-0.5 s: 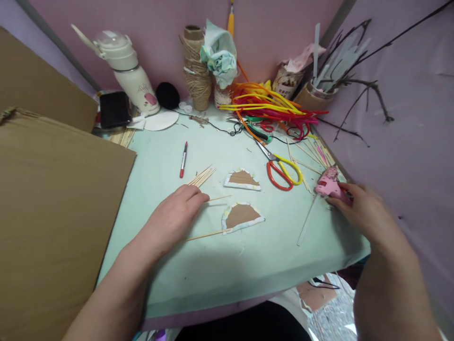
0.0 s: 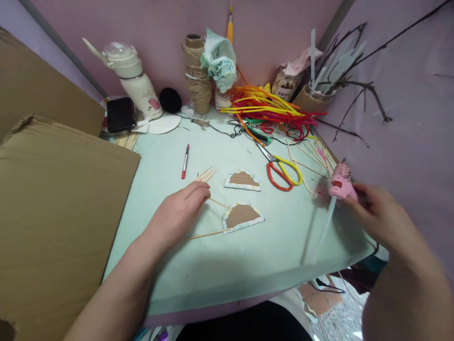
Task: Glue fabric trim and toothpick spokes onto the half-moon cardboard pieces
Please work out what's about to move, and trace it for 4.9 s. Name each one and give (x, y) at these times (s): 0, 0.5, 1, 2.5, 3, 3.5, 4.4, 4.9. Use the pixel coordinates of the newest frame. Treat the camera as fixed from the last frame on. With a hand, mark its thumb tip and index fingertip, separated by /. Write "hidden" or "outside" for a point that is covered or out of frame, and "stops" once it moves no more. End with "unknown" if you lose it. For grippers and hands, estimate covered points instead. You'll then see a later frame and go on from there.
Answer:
pink hot glue gun: (343, 186) (313, 198) (273, 214) (273, 217) (274, 219) (297, 214) (313, 204) (320, 205)
wooden toothpick: (218, 203) (235, 211) (231, 213) (230, 212) (230, 212) (231, 203) (236, 199) (235, 197)
left hand: (201, 199)/(209, 200) (222, 194)/(229, 198) (221, 196)/(227, 202) (221, 197)/(222, 205) (221, 197)/(223, 204) (221, 190)/(225, 196) (227, 187)/(236, 190) (228, 184)/(234, 191)

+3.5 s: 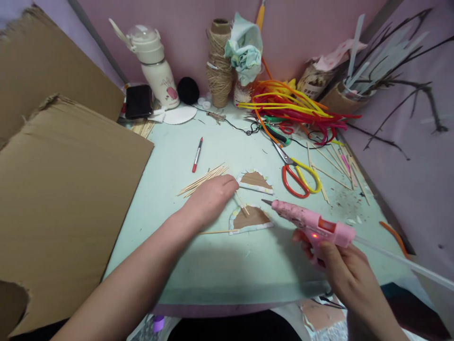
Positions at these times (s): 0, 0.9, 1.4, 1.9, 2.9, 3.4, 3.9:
pink hot glue gun: (314, 224) (334, 216) (342, 219) (374, 204) (356, 198) stops
wooden toothpick: (240, 203) (246, 199) (245, 197) (244, 196) (246, 197) (244, 189) (246, 197)
left hand: (232, 188)/(235, 195) (238, 185)/(247, 190) (239, 183)/(245, 190) (239, 183)/(244, 189) (245, 181)/(249, 185) (239, 181)/(246, 180) (241, 187)/(247, 188)
right hand: (314, 233)/(297, 240) (331, 224)/(310, 228) (337, 225)/(317, 229) (361, 210)/(359, 204) (253, 195)/(248, 199) (253, 196)/(240, 199) (251, 196)/(238, 199)

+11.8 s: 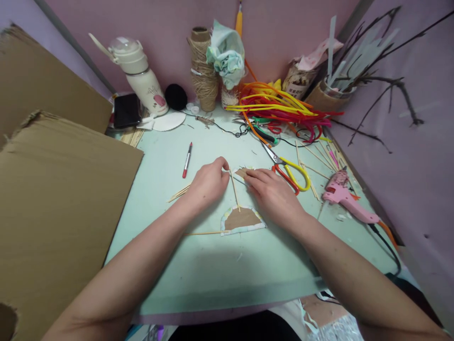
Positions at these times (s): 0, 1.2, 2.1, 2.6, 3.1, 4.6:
wooden toothpick: (235, 191) (238, 202) stops
left hand: (225, 173)/(229, 171) (235, 195)/(234, 193) stops
right hand: (250, 185)/(242, 177) (244, 197)/(245, 200) (240, 205)/(246, 209) stops

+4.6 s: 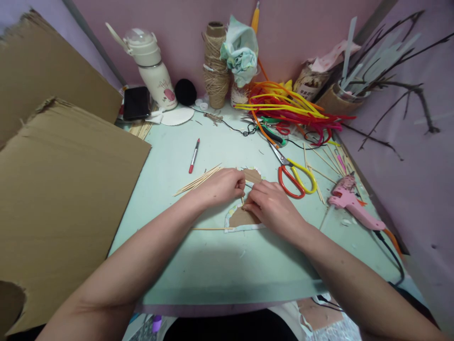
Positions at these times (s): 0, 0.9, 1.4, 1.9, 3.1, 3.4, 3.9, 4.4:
pink hot glue gun: (348, 200) (348, 200) (348, 200) (348, 200) (348, 200) (348, 200) (354, 200) (368, 240)
wooden toothpick: hidden hidden hidden hidden (213, 164) (224, 164) (252, 181) (257, 195)
left hand: (240, 190)/(240, 193) (239, 191)/(240, 193) (237, 179)/(235, 179) (198, 167)/(196, 171) (211, 168)/(217, 165) (226, 167)/(228, 163) (255, 177)/(262, 175) (260, 189)/(262, 186)
right hand: (245, 202)/(250, 208) (245, 203)/(251, 208) (267, 179)/(270, 186) (267, 177)/(265, 184) (317, 186)/(312, 184) (369, 205)/(369, 204) (347, 205)/(352, 201) (360, 250)/(338, 269)

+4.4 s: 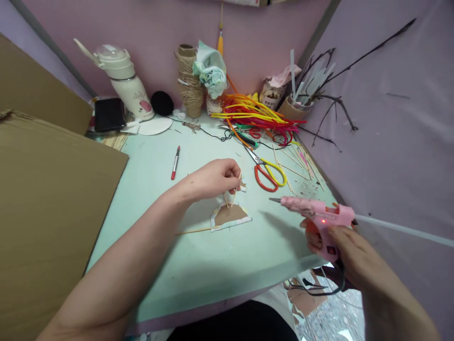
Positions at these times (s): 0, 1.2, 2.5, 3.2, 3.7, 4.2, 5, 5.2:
pink hot glue gun: (321, 214) (285, 230) (290, 230) (317, 215) (309, 186) stops
wooden toothpick: (236, 191) (238, 208) (237, 207) (237, 207) (237, 204) (256, 201) (255, 217) (255, 217)
left hand: (237, 186)/(239, 183) (241, 202)/(241, 200) (240, 200)/(240, 199) (241, 200)/(240, 198) (242, 196)/(243, 195) (255, 204)/(255, 206) (236, 222)/(241, 212) (235, 222)/(241, 212)
right hand: (319, 224)/(308, 245) (288, 239)/(297, 265) (290, 240)/(293, 261) (313, 220)/(294, 202) (310, 189)/(316, 181) (268, 203)/(253, 198) (274, 211)/(264, 212) (274, 211)/(265, 212)

